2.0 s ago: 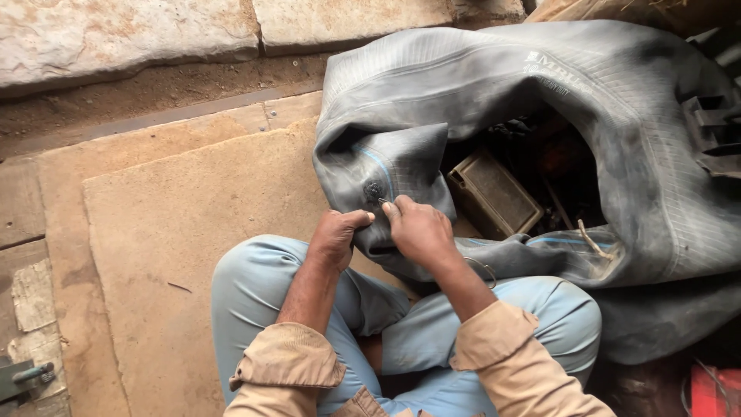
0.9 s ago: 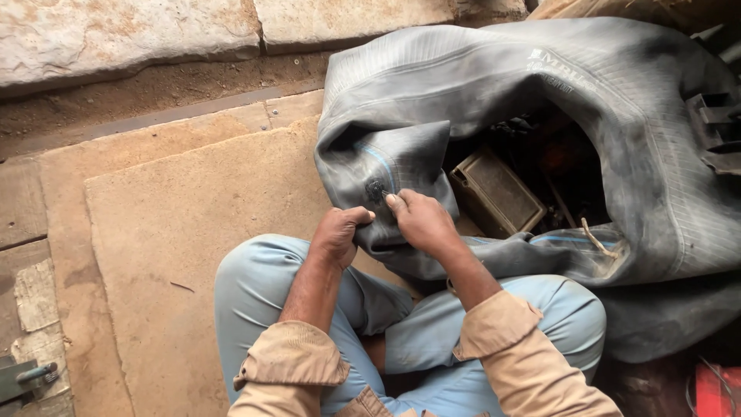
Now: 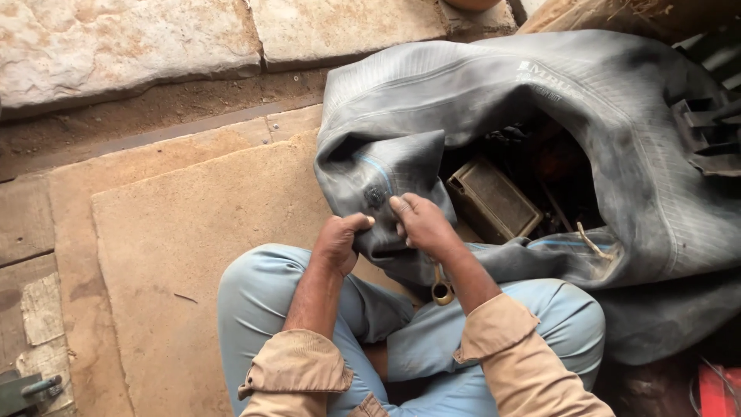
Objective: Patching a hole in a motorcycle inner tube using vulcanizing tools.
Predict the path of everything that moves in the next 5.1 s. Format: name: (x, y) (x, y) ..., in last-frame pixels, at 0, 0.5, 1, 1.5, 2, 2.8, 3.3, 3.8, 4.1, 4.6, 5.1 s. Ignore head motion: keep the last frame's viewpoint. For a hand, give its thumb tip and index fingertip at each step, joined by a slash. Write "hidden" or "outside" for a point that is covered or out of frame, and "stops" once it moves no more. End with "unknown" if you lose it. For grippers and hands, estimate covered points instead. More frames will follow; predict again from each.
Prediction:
brass-handled scissors: (424, 255) (427, 237) (425, 236) (432, 237) (431, 232) (430, 227) (433, 228) (434, 230) (437, 226) (419, 240) (425, 252)
right hand: (391, 199)/(397, 217) (387, 199)/(400, 209) (390, 196)/(402, 209) (387, 196)/(398, 208) (382, 193)/(395, 206) (383, 193)/(396, 202) (381, 193)/(393, 205) (380, 193)/(392, 202) (376, 197)/(391, 205) (383, 199)/(394, 214) (383, 203)/(392, 218)

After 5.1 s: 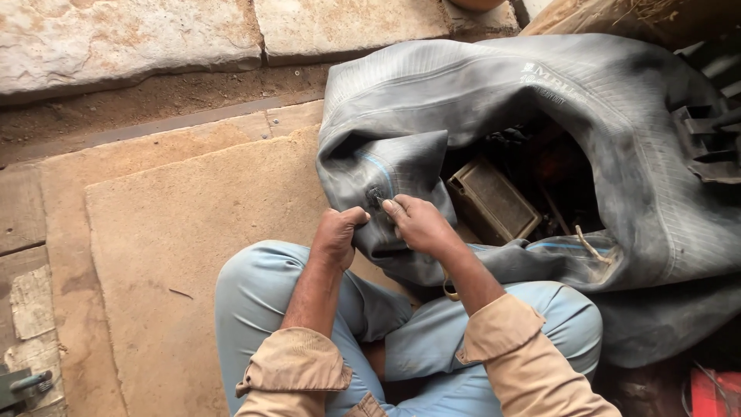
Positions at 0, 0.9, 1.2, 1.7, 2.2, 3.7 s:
large gray rubber inner tube: (505, 104) (509, 108) (508, 104) (512, 107) (530, 100) (523, 98)
brass-handled scissors: (426, 253) (439, 239) (421, 251) (454, 224) (497, 200) (515, 214)
small flat metal plate: (717, 170) (717, 170) (717, 170) (717, 170) (717, 170) (731, 179)
left hand: (366, 215)/(370, 212) (366, 217)/(369, 214) (366, 215)/(368, 213) (367, 216)/(370, 210) (327, 192)/(346, 177) (325, 186)/(349, 173)
right hand: (385, 202)/(393, 217) (384, 200)/(397, 210) (384, 201)/(390, 218) (410, 191)/(420, 196) (482, 192)/(482, 176) (705, 189)/(686, 196)

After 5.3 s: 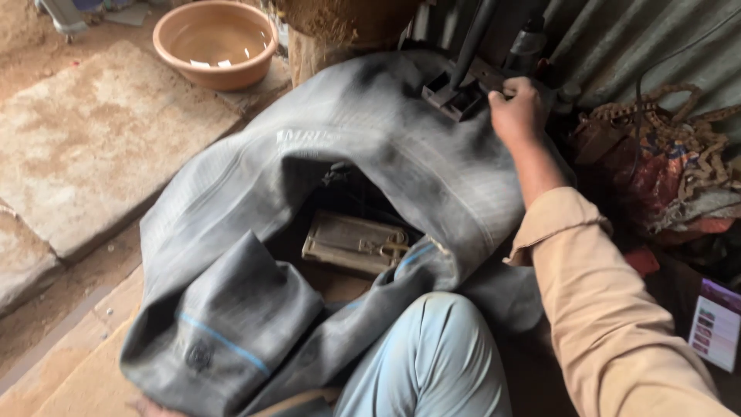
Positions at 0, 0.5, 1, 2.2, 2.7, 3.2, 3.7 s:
small flat metal plate: (490, 81) (494, 83) (504, 125) (353, 236) (369, 225) (406, 215) hidden
right hand: (494, 93)/(505, 88) (492, 109)/(517, 79) (506, 156)/(543, 137) (359, 223)/(353, 237) (370, 203)/(368, 217) (427, 208)/(429, 210) (343, 244)/(348, 233)

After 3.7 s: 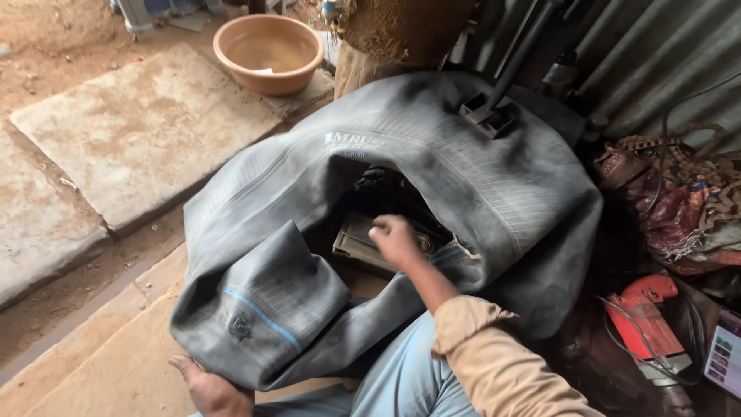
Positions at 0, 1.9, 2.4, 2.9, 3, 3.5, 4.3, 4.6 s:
large gray rubber inner tube: (324, 160) hidden hidden (310, 151) (314, 149) (328, 150) (315, 166) (309, 166)
right hand: (372, 230)/(377, 220) (460, 116)/(521, 79) (465, 112)/(535, 72) (498, 105)/(532, 90) (510, 103)/(540, 93) (396, 249)/(395, 240) outside (310, 353)/(302, 328)

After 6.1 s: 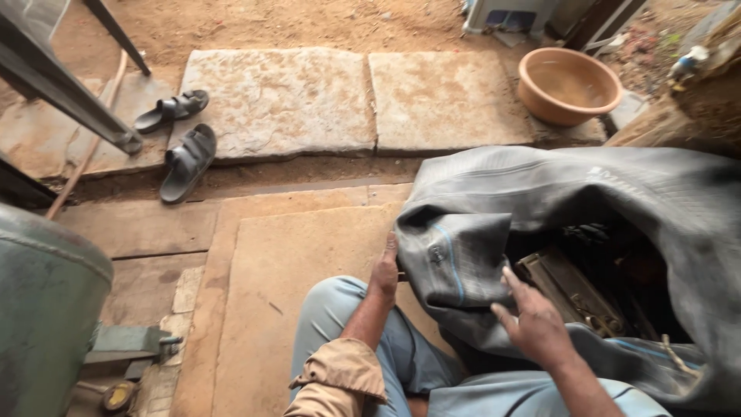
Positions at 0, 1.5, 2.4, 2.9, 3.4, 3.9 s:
large gray rubber inner tube: (579, 197) (584, 188) (613, 225) (600, 209) (576, 222) (605, 204)
left hand: (390, 234)/(410, 243) (478, 297)/(469, 270) (521, 406)/(508, 378) (478, 307)/(477, 310) (517, 218)/(505, 224) (451, 241)/(441, 242)
right hand: (494, 309)/(505, 272) (639, 328)/(669, 324) (610, 325)/(629, 329) (606, 328)/(624, 336) (678, 299)/(682, 313) (708, 374)/(683, 372)

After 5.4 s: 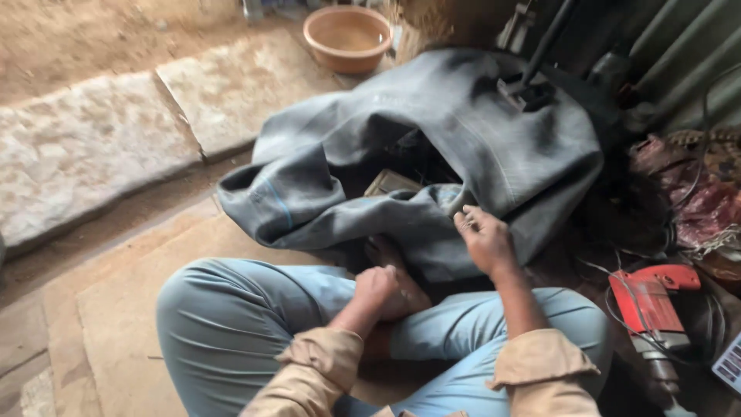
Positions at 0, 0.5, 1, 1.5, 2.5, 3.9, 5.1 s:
olive metal box with lid: (393, 185) (393, 185) (393, 185) (393, 185) (410, 191) (408, 202) (401, 185)
left hand: (397, 285)/(387, 279) (401, 198)/(389, 203) (430, 237)/(406, 257) (416, 226)/(405, 241) (405, 198)/(398, 215) (405, 209)/(399, 210) (361, 224)/(368, 232)
right hand: (455, 215)/(465, 206) (454, 214)/(465, 216) (458, 198)/(465, 199) (450, 208)/(454, 194) (452, 211)/(456, 203) (454, 213)/(456, 205) (448, 210)/(450, 206)

